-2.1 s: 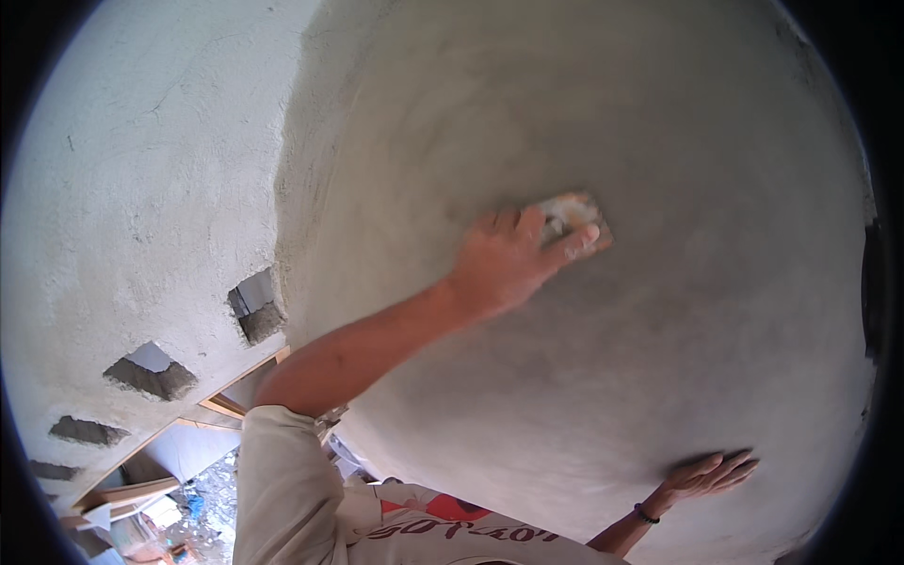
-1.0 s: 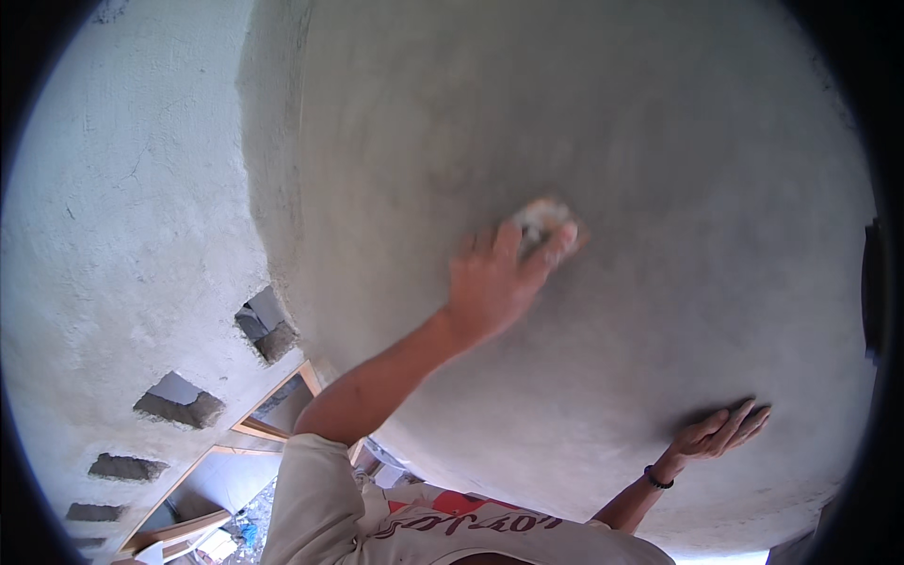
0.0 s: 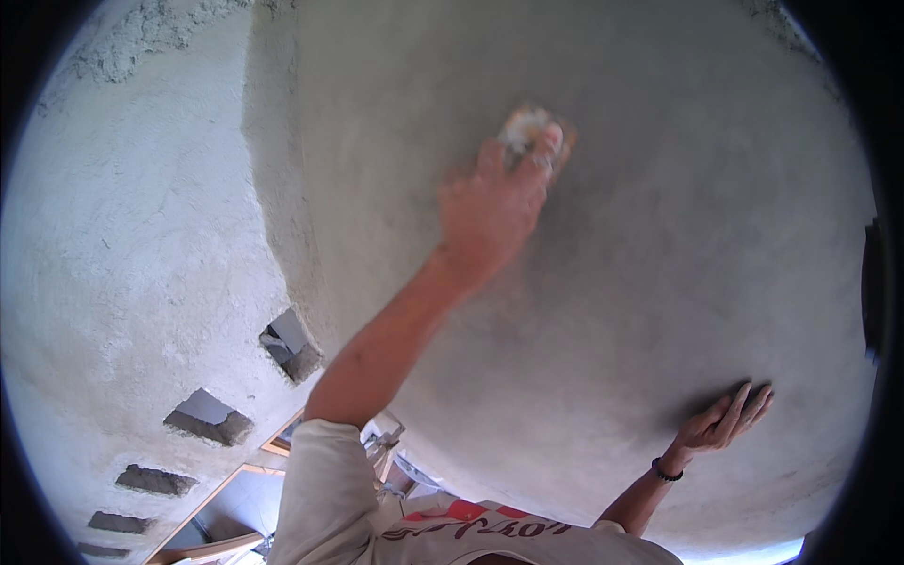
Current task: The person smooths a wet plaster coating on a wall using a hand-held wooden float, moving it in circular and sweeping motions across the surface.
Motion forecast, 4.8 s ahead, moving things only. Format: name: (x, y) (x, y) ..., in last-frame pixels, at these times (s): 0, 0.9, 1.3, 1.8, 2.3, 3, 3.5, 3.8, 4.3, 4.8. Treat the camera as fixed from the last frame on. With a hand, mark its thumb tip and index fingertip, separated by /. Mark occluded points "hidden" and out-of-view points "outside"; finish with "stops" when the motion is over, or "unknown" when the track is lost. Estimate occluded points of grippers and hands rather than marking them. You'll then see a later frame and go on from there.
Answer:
rectangular wooden plastering float: (525, 162) (515, 49) (525, 137) (405, 59) (390, 54) (401, 86) (319, 79) (342, 221) (416, 292) (387, 345)
left hand: (541, 177)/(552, 138) (538, 40)/(528, 17) (521, 114)/(523, 86) (405, 23)/(397, 15) (395, 20)/(390, 12) (399, 64)/(402, 40) (311, 32)/(309, 21) (338, 216)/(333, 202) (417, 297)/(408, 277) (375, 336)/(374, 332)
right hand: (736, 400)/(751, 380) (735, 404)/(749, 386) (735, 407)/(751, 388) (735, 405)/(749, 387) (739, 406)/(754, 388) (733, 411)/(757, 390) (733, 410)/(758, 391) (736, 412)/(762, 394) (722, 386)/(749, 368) (712, 368)/(743, 352)

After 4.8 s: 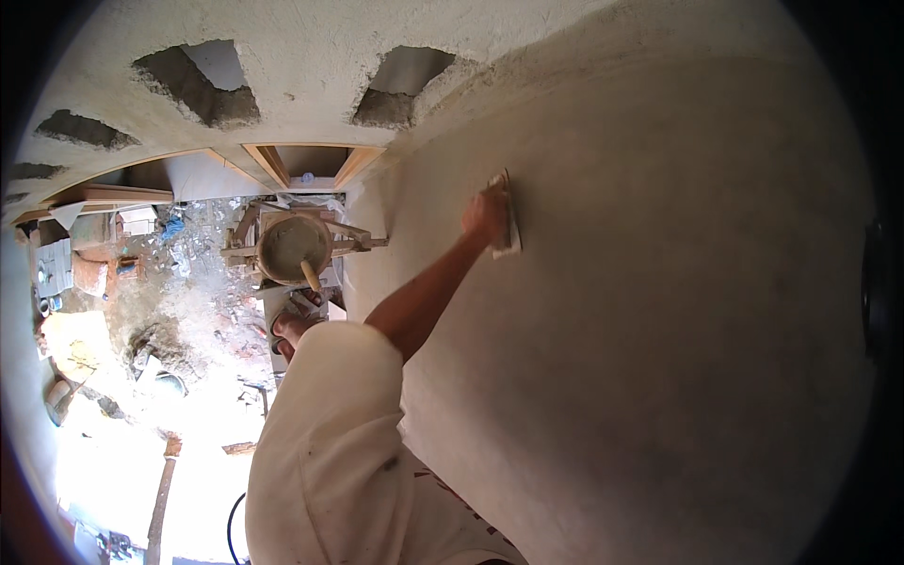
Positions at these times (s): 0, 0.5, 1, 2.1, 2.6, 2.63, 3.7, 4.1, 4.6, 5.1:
rectangular wooden plastering float: (504, 213) (494, 177) (506, 151) (530, 122) (500, 235) (520, 246) (498, 320) (485, 295) (513, 326) (547, 341)
left hand: (508, 192)/(507, 184) (496, 155)/(496, 144) (507, 126)/(502, 117) (532, 130)/(545, 117) (506, 226)/(509, 217) (525, 242)/(530, 229) (492, 300)/(492, 281) (488, 282)/(489, 268) (514, 309)/(518, 287) (547, 326)/(555, 304)

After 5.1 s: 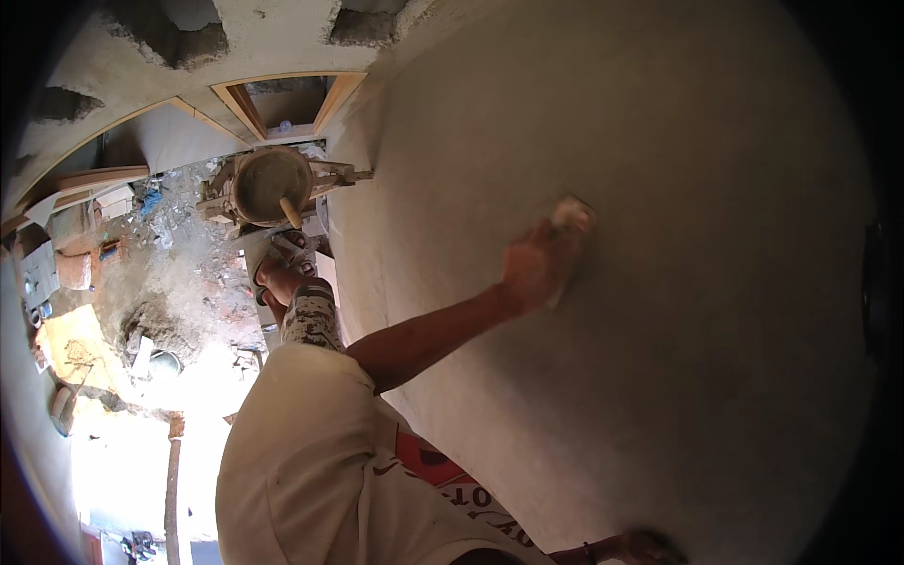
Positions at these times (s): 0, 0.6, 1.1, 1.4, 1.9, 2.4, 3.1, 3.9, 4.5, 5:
rectangular wooden plastering float: (565, 249) (600, 187) (644, 144) (667, 244) (553, 310) (617, 308) (749, 118) (806, 109) (795, 286) (789, 273)
left hand: (564, 231)/(571, 205) (604, 185)/(614, 155) (649, 150)/(663, 120) (665, 247)/(693, 221) (551, 302)/(569, 288) (615, 321)/(651, 302) (760, 128)/(769, 105) unknown

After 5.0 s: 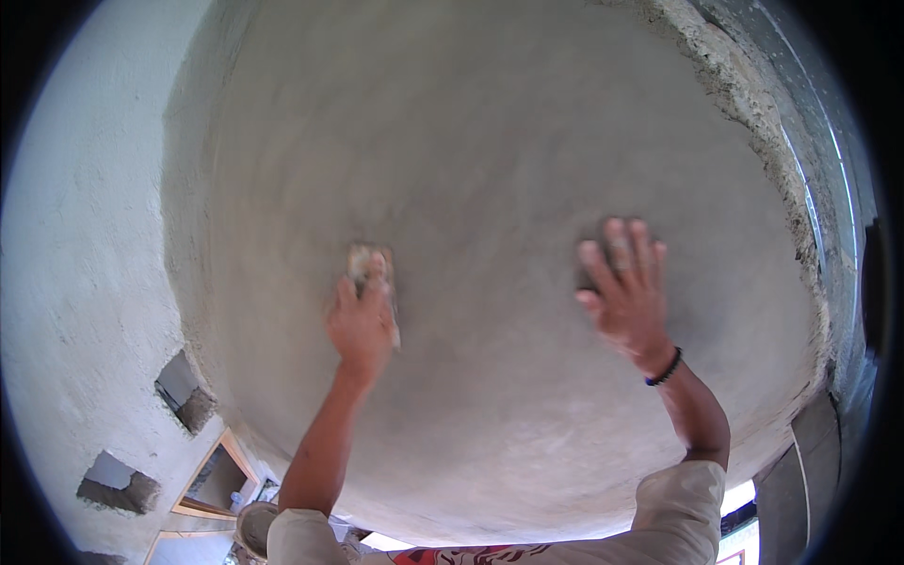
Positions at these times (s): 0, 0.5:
rectangular wooden plastering float: (373, 294) (370, 171)
left hand: (386, 296)/(384, 262) (391, 154)/(389, 126)
right hand: (585, 292)/(591, 240) (683, 241)/(708, 194)

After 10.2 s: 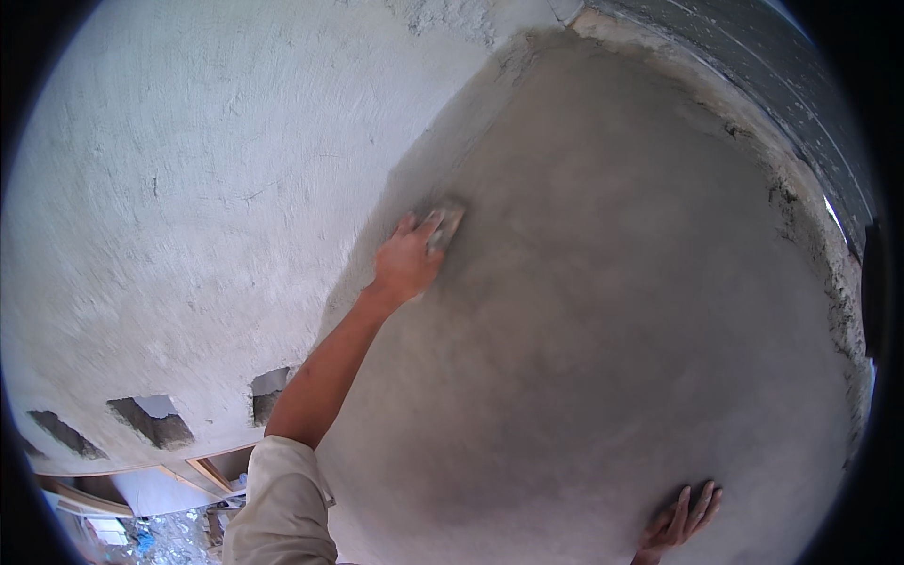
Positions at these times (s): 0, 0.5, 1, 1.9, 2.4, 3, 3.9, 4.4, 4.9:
rectangular wooden plastering float: (434, 243) (545, 98) (444, 239) (474, 219) (541, 111) (415, 287) (497, 177) (372, 342) (536, 110)
left hand: (433, 248)/(433, 210) (551, 85)/(544, 76) (447, 236)/(449, 201) (483, 217)/(489, 183) (556, 91)/(548, 84) (415, 292)/(418, 258) (507, 165)/(504, 137) (375, 348)/(375, 319) (546, 99)/(536, 67)

